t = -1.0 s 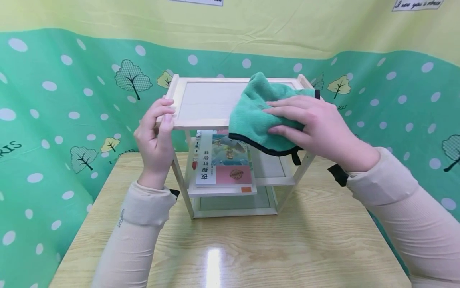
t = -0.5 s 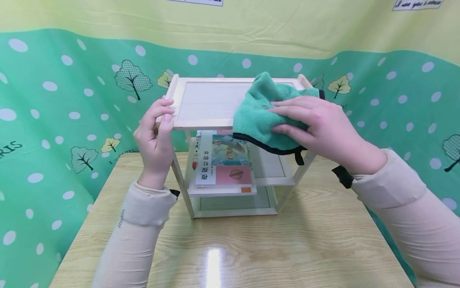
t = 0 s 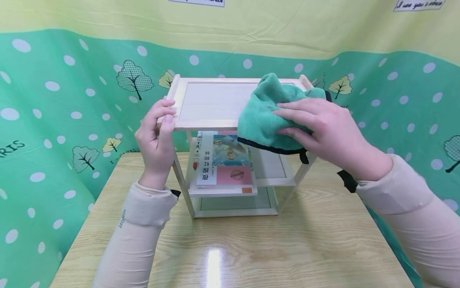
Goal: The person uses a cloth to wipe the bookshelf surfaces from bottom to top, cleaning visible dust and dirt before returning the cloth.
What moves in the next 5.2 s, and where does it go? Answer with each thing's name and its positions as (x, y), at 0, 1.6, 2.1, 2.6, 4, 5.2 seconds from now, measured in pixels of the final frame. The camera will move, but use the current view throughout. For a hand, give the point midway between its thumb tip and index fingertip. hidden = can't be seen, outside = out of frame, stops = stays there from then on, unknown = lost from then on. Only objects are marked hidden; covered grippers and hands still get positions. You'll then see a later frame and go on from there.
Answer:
green cloth with black trim: (277, 114) (307, 91) (337, 60) hidden (332, 121) (323, 148)
right hand: (276, 124) (321, 85) (352, 58) unknown

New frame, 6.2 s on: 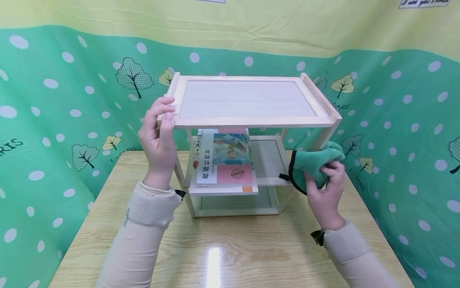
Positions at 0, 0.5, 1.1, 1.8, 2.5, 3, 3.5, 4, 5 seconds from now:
green cloth with black trim: (313, 166) (309, 171) (304, 179) (304, 179) (308, 171) (315, 162) (324, 149) (319, 156) (303, 182)
right hand: (314, 170) (311, 176) (308, 184) (309, 181) (315, 169) (322, 159) (331, 142) (326, 150) (309, 179)

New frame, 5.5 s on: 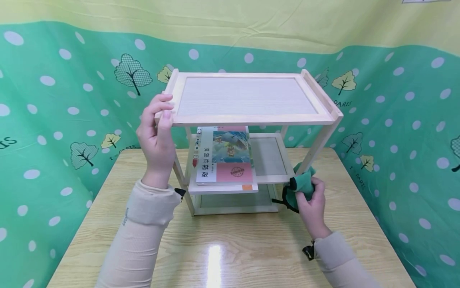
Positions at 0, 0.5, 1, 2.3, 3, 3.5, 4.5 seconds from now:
green cloth with black trim: (298, 189) (292, 197) (287, 203) (295, 194) (307, 178) (302, 181) (287, 203)
right hand: (304, 186) (296, 194) (292, 200) (299, 185) (312, 170) (305, 175) (290, 194)

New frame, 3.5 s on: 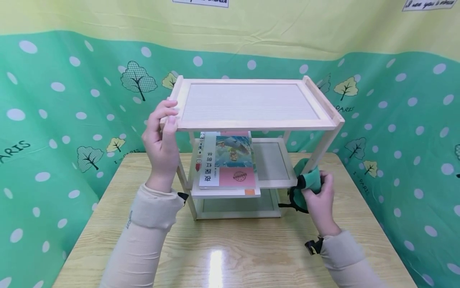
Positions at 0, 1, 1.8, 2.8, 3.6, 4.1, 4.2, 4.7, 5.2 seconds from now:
green cloth with black trim: (304, 186) (290, 207) (289, 209) (296, 202) (300, 193) (294, 204) (293, 205) (289, 209) (293, 206)
right hand: (307, 180) (292, 198) (291, 202) (301, 198) (304, 188) (297, 198) (296, 199) (293, 204) (298, 201)

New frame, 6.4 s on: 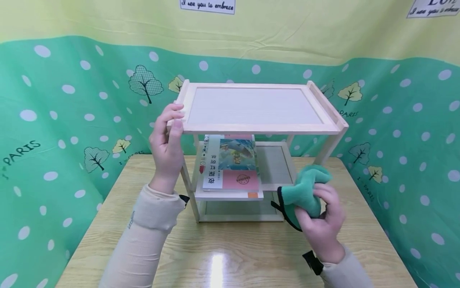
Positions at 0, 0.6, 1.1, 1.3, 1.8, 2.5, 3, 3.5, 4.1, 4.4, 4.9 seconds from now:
green cloth with black trim: (303, 196) (263, 177) (229, 165) (217, 161) (188, 159) (178, 156) (179, 158) (184, 164) (186, 170) (185, 170) (183, 165)
left hand: (176, 120) (177, 119) (168, 119) (167, 119) (167, 117) (173, 110) stops
right hand: (307, 197) (269, 175) (234, 163) (221, 158) (191, 153) (179, 151) (180, 155) (182, 165) (184, 172) (184, 171) (182, 165)

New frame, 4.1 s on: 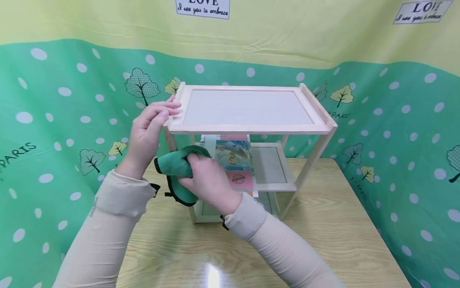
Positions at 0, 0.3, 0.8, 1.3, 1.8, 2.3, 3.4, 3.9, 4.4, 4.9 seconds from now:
green cloth with black trim: (182, 170) (181, 170) (179, 165) (177, 158) (179, 163) (180, 167) (182, 166) (178, 155) (181, 171) (179, 210)
right hand: (180, 172) (180, 171) (178, 165) (177, 155) (179, 164) (180, 169) (180, 165) (175, 150) (177, 172) (175, 217)

